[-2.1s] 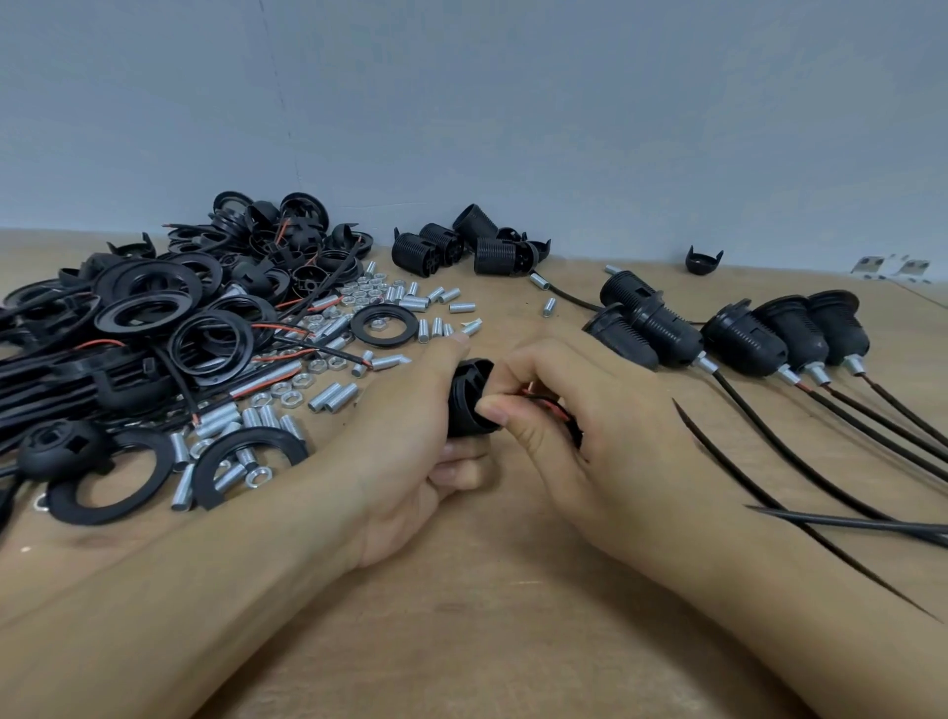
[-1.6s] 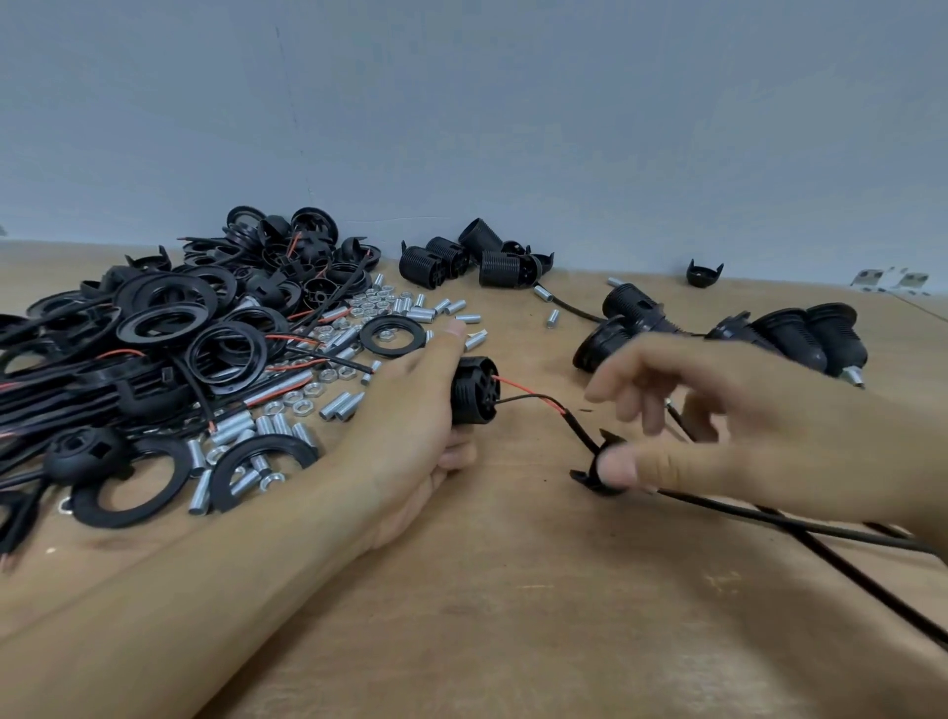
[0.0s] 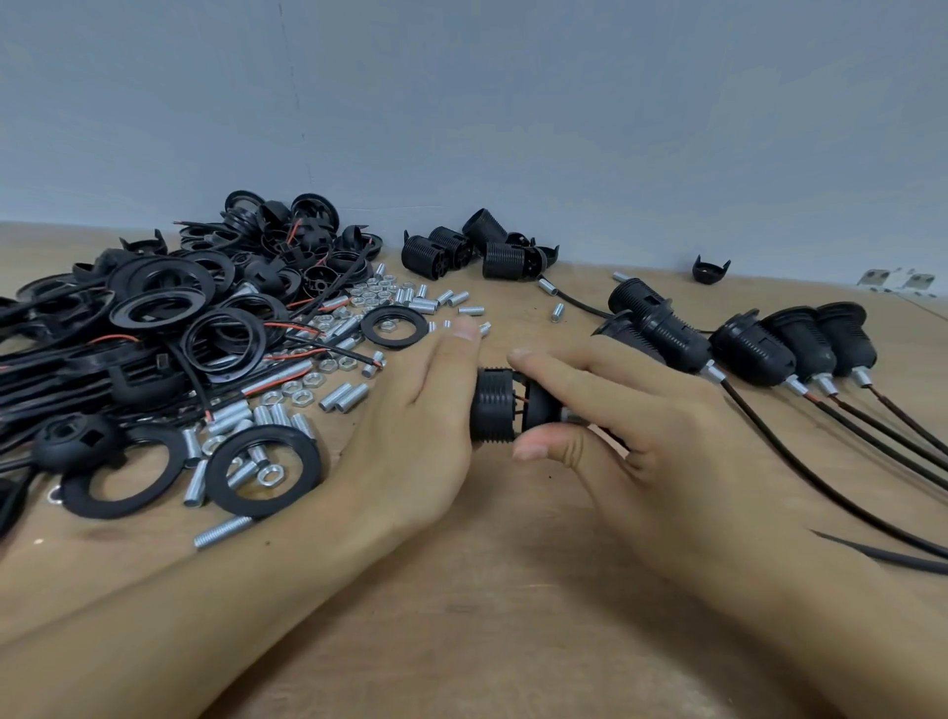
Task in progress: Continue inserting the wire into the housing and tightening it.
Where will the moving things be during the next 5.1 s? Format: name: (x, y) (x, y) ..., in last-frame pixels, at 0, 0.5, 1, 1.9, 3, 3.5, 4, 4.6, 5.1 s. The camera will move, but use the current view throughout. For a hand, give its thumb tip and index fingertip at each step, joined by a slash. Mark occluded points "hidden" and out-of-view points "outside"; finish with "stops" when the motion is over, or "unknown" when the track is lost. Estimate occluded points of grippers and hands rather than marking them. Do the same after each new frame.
black threaded socket housing: (493, 405) (490, 414) (487, 424) (453, 466) (477, 397) (524, 346) (525, 394) (533, 348) (536, 359)
black socket cap with metal stem: (541, 406) (536, 415) (532, 425) (506, 471) (530, 412) (575, 370) (575, 383) (590, 361) (588, 370)
black two-core cable: (881, 554) (905, 559) (929, 564) (873, 539) (934, 573) (936, 559) (937, 546) outside outside
black plastic ring: (394, 328) (394, 328) (394, 328) (394, 328) (398, 335) (488, 334) (492, 393) (501, 340) (507, 350)

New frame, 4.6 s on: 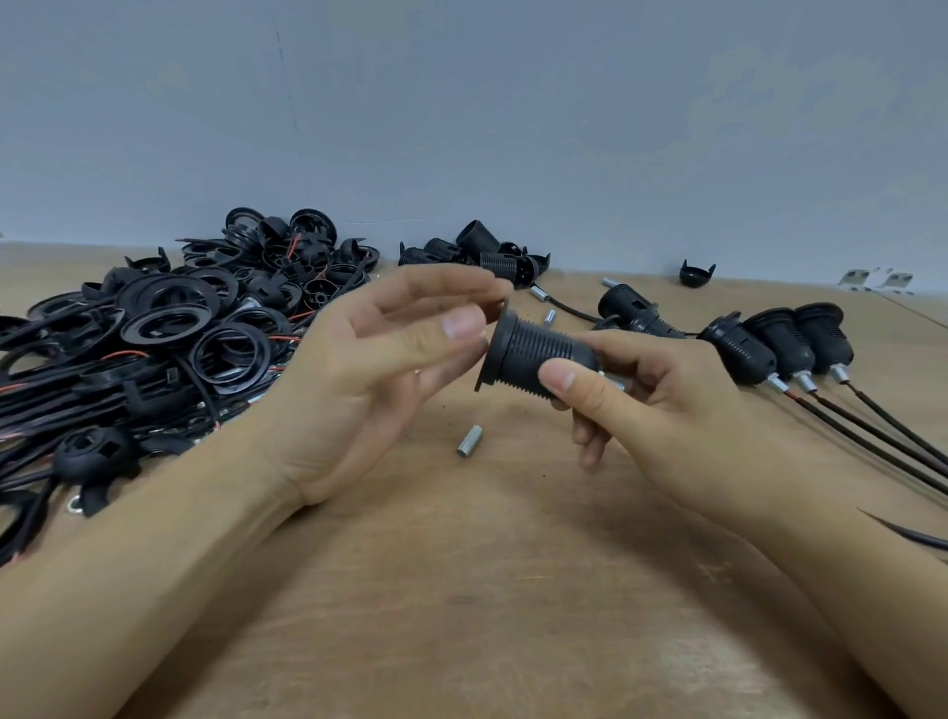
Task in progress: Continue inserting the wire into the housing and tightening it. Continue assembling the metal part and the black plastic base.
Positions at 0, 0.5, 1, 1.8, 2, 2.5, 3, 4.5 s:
black threaded socket housing: (524, 356) (527, 365) (561, 317) (647, 312) stops
black socket cap with metal stem: (578, 366) (577, 374) (605, 332) (669, 335) stops
black two-core cable: (907, 532) (909, 535) (931, 540) (842, 488) stops
black plastic ring: (495, 348) (500, 358) (543, 310) (638, 297) stops
threaded metal tube: (470, 442) (470, 442) (470, 442) (500, 406) (515, 407) (518, 402) (526, 402) (526, 375)
left hand: (495, 361)/(493, 301) (385, 239)/(471, 272) (424, 289)/(455, 317) (506, 402)/(490, 370) (519, 396)/(502, 381) (363, 354)/(366, 361) (341, 356)/(366, 351) (503, 376)/(520, 363)
right hand: (555, 371)/(530, 366) (549, 377)/(534, 372) (576, 334)/(575, 302) (517, 421)/(485, 363) (514, 412)/(515, 397) (522, 405)/(528, 399) (527, 407)/(534, 399) (544, 379)/(546, 381)

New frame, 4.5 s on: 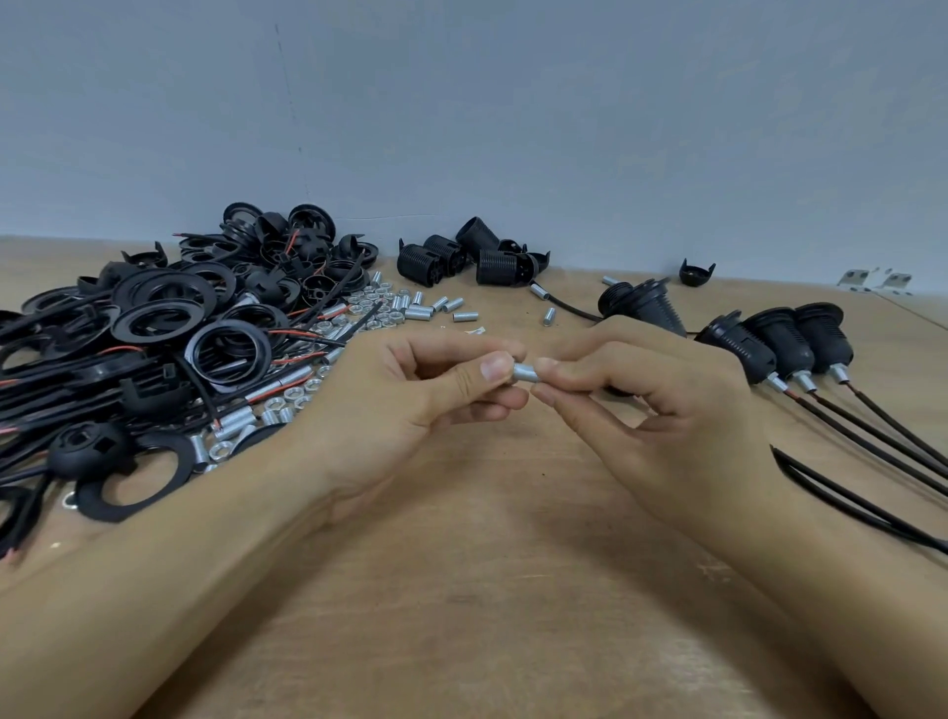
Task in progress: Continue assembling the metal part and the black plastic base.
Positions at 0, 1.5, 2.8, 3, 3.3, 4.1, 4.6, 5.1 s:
threaded metal tube: (527, 372) (542, 352) (531, 401) (535, 396) (532, 397) (530, 405) (535, 406) (537, 407)
small metal nut: (512, 371) (546, 353) (534, 400) (538, 396) (535, 397) (530, 404) (536, 404) (539, 403)
left hand: (503, 373)/(520, 360) (453, 391)/(486, 277) (282, 346)/(288, 321) (266, 344)/(291, 317) (316, 312)/(333, 277) (309, 279)/(337, 264) (304, 271)/(317, 273) (284, 259)/(291, 257)
right hand: (544, 377)/(546, 379) (570, 348)/(556, 367) (540, 390)/(535, 388) (543, 385)/(541, 390) (538, 386)/(534, 388) (534, 389)/(532, 392) (539, 386)/(539, 394) (542, 384)/(539, 392)

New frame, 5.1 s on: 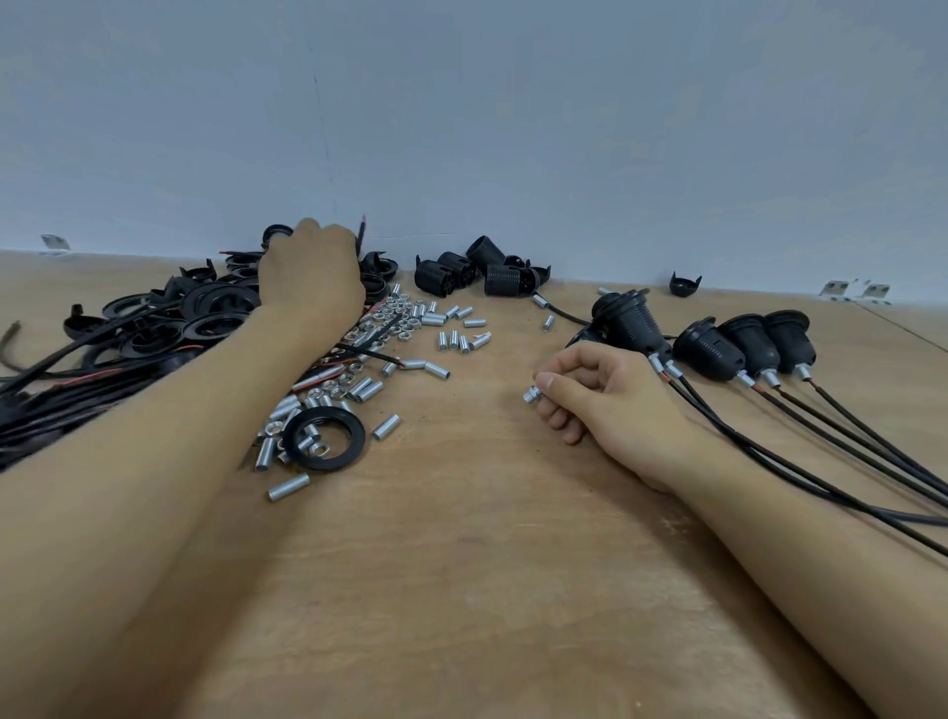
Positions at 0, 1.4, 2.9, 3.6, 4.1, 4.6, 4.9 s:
threaded metal tube: (532, 394) (528, 364) (547, 376) (546, 370) (542, 379) (540, 367) (547, 366)
small metal nut: (535, 393) (523, 364) (535, 376) (534, 370) (536, 377) (536, 365) (543, 365)
black pronged socket cap: hidden (499, 371) (516, 374) (517, 365) (518, 370) (518, 363) (524, 362)
left hand: (322, 274)/(328, 273) (502, 343)/(525, 373) (538, 412)/(523, 352) (539, 389)/(522, 341) (536, 398)/(526, 349) (538, 396)/(525, 338) (531, 373)/(520, 320)
right hand: (538, 378)/(535, 384) (536, 372)/(532, 357) (554, 335)/(538, 396) (548, 334)/(537, 384) (543, 349)/(547, 403) (541, 345)/(550, 405) (546, 338)/(557, 401)

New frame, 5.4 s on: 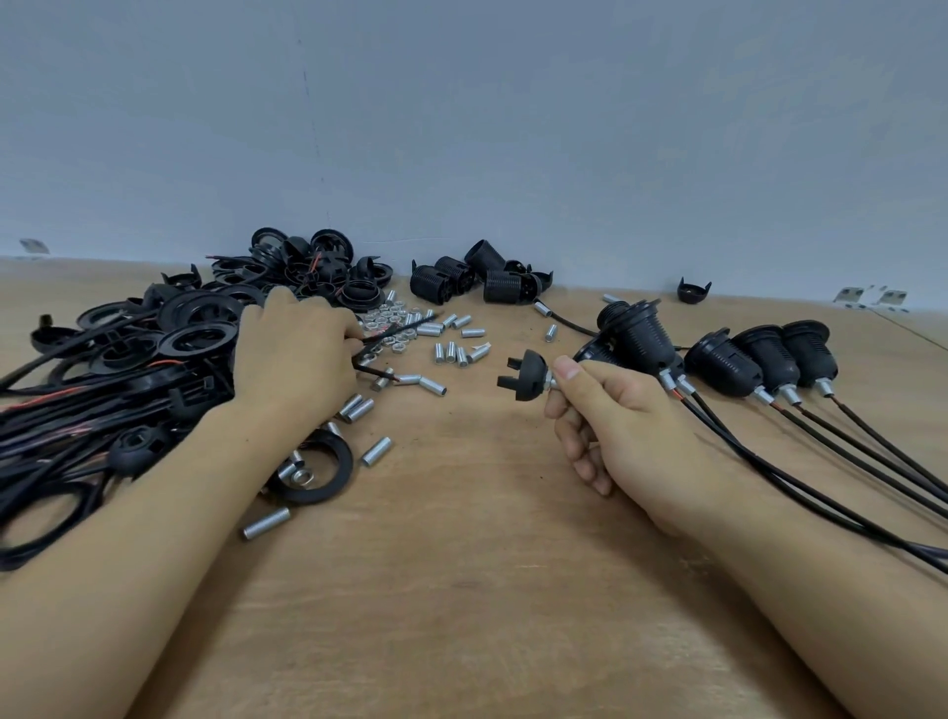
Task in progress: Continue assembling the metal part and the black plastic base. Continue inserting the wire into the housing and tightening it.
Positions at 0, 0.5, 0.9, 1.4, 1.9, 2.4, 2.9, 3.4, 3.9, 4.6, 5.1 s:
threaded metal tube: (552, 381) (558, 368) (574, 361) hidden hidden hidden (575, 358) (541, 387) (607, 344) hidden hidden
small metal nut: (550, 379) (555, 366) hidden hidden hidden hidden (569, 356) (536, 385) hidden hidden hidden
black pronged socket cap: (529, 375) (537, 359) (550, 349) (561, 344) (571, 342) (585, 332) (546, 344) (515, 380) (582, 337) (570, 434) (570, 435)
black two-core cable: (378, 335) (419, 272) (417, 239) (424, 264) (452, 277) (456, 286) (467, 311) (378, 312) (466, 314) (526, 408) (536, 387)
left hand: (352, 327)/(355, 327) (395, 263)/(412, 245) (428, 273)/(463, 256) (405, 260)/(417, 251) (420, 268)/(430, 257) (422, 276)/(437, 268) (444, 303)/(454, 296) (484, 360)/(499, 345) (444, 319)/(441, 316) (537, 417)/(522, 422) (518, 395)/(508, 357)
right hand: (557, 356)/(549, 413) (564, 354)/(548, 397) (571, 348)/(571, 389) (587, 355)/(577, 387) (594, 355)/(578, 383) (608, 345)/(593, 377) (566, 368)/(561, 354) (543, 389)/(535, 387) (606, 346)/(591, 348) (523, 410)/(512, 392) (542, 394)/(537, 410)

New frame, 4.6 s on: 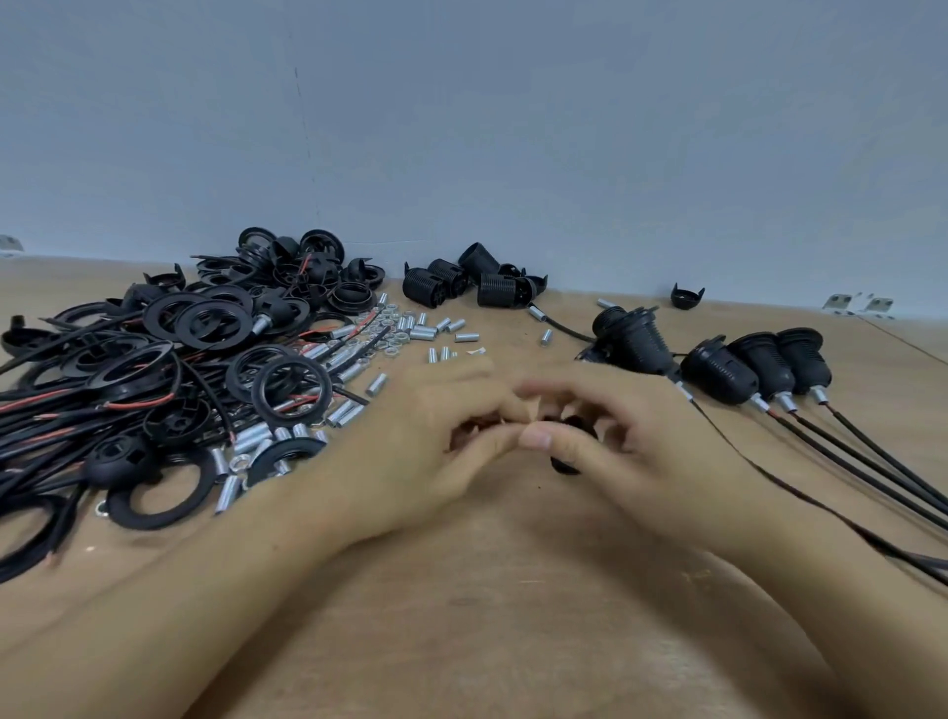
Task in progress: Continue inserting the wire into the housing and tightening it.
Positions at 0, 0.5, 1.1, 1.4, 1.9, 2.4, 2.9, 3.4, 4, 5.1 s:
black pronged socket cap: (570, 445) (570, 446) (565, 429) (565, 440) (597, 404) (598, 410) (615, 412) (630, 404) (608, 430) (597, 446)
black two-core cable: (529, 421) (534, 400) (541, 382) (530, 380) (580, 342) (578, 343) (598, 347) (589, 381) (567, 404) (559, 434)
black threaded socket housing: (501, 292) (501, 292) (501, 292) (501, 292) (501, 292) (489, 284) (511, 405) (496, 418) (502, 437) (502, 454)
left hand: (536, 427)/(520, 432) (517, 404)/(506, 365) (520, 388)/(495, 350) (508, 381)/(496, 356) (487, 309)/(485, 310) (477, 300)/(469, 287) (540, 441)/(532, 382) (516, 444)/(531, 411) (517, 462)/(535, 432) (513, 489)/(518, 462)
right hand: (523, 420)/(511, 401) (542, 403)/(536, 419) (553, 364)/(554, 390) (536, 377)/(532, 404) (590, 337)/(582, 351) (580, 346)/(567, 351) (576, 348)/(575, 361) (546, 380)/(544, 396) (526, 414)/(523, 416) (523, 436)/(524, 442)

